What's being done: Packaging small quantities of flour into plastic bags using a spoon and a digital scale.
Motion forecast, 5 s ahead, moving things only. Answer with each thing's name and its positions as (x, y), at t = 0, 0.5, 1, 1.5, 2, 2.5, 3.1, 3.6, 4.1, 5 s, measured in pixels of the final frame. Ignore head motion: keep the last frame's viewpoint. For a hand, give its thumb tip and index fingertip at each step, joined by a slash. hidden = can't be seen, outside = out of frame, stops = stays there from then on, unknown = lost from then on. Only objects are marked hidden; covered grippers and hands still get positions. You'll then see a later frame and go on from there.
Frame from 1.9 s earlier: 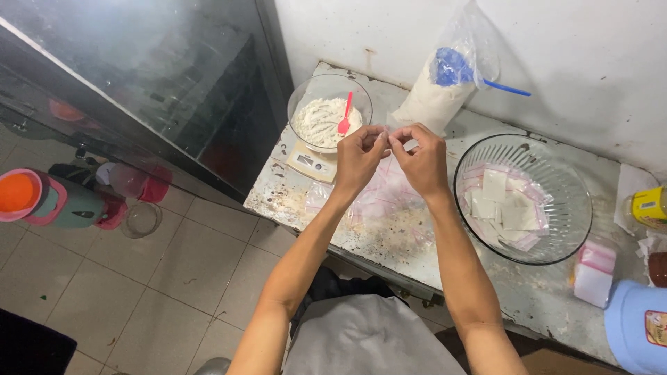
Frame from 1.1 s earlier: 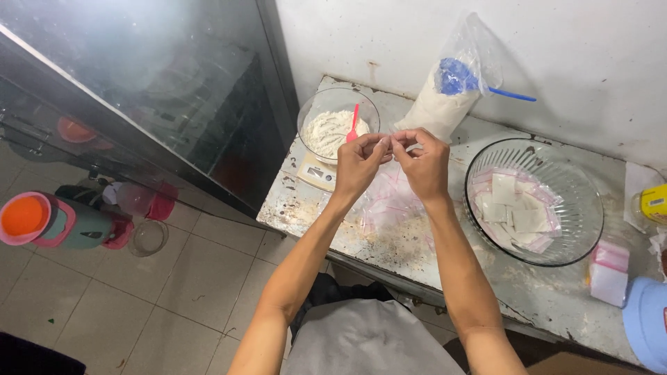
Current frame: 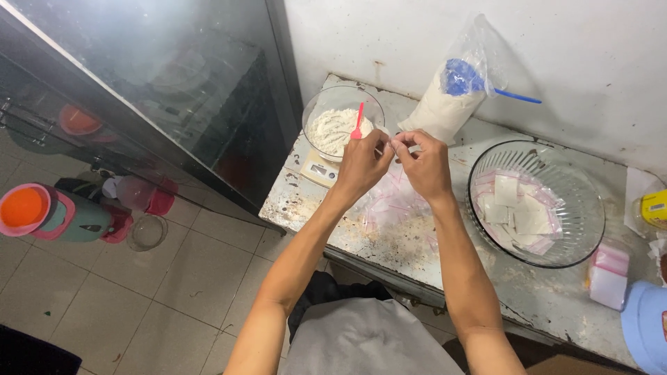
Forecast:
small clear zip bag: (392, 144) (388, 138) (380, 148) (362, 156) (342, 155) (319, 137) (298, 129) (297, 129) (287, 134) (332, 120)
small pink plastic spoon: (359, 125) (359, 125) (359, 125) (359, 125) (359, 125) (359, 125) (357, 132) (354, 106) (331, 131) (364, 103)
left hand: (390, 146)/(390, 144) (383, 150)/(382, 151) (383, 161)/(381, 122) (367, 164)/(366, 135) (348, 160)/(345, 139) (330, 140)/(324, 120) (313, 131)/(302, 111) (311, 129)/(300, 110) (301, 133)/(288, 113) (348, 125)/(336, 100)
right hand: (395, 142)/(394, 143) (404, 140)/(403, 140) (386, 148)/(375, 144) (364, 158)/(357, 148) (343, 157)/(340, 147) (347, 120)/(342, 117) (362, 114)/(363, 119) (369, 111)/(373, 119) (342, 132)/(340, 132) (383, 105)/(376, 102)

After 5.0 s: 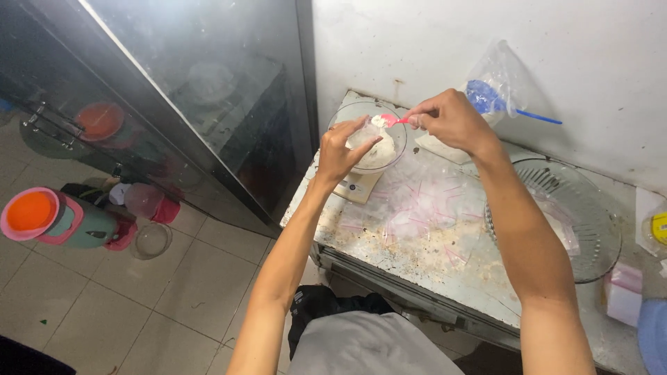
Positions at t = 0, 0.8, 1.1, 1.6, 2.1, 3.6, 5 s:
small clear zip bag: (363, 134) (326, 122) (318, 125) (331, 128) (365, 134) (399, 136) (495, 207)
small pink plastic spoon: (397, 120) (382, 140) (363, 156) (377, 134) (398, 117) hidden (380, 147)
left hand: (378, 140)/(368, 116) (341, 123)/(329, 106) (331, 127)/(319, 110) (344, 132)/(332, 113) (377, 138)/(366, 115) (413, 137)/(402, 121) (482, 195)/(488, 196)
right hand: (415, 122)/(407, 119) (393, 134)/(392, 137) (371, 151)/(369, 152) (390, 129)/(384, 128) (412, 115)/(405, 111) (398, 158)/(409, 141) (512, 202)/(508, 200)

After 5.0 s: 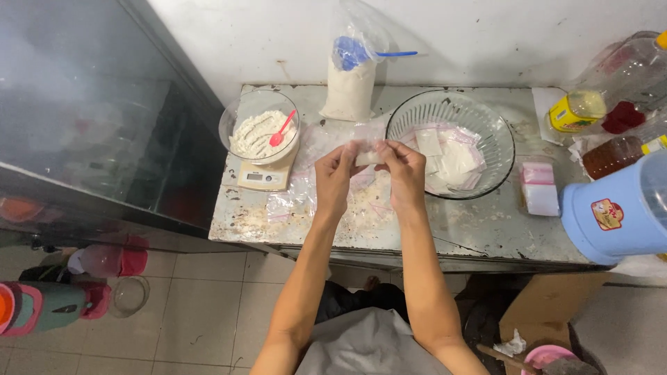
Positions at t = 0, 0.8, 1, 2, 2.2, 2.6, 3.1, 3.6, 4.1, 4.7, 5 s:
small clear zip bag: (367, 153) (356, 130) (336, 133) (303, 142) (315, 143) (359, 140) (425, 151) (469, 144) (470, 124) stops
left hand: (351, 146)/(361, 145) (344, 130)/(345, 124) (322, 123)/(325, 118) (296, 128)/(299, 124) (305, 131)/(309, 129) (351, 123)/(357, 122) (452, 167)/(456, 151) (493, 164)/(492, 174) (495, 149)/(493, 153) (489, 149)/(489, 149) (490, 146)/(486, 149)
right hand: (377, 143)/(375, 143) (368, 132)/(366, 130) (346, 134)/(346, 131) (306, 133)/(303, 136) (316, 135)/(311, 140) (365, 152)/(355, 159) (442, 172)/(435, 170) (472, 172)/(469, 169) (470, 150)/(468, 151) stops

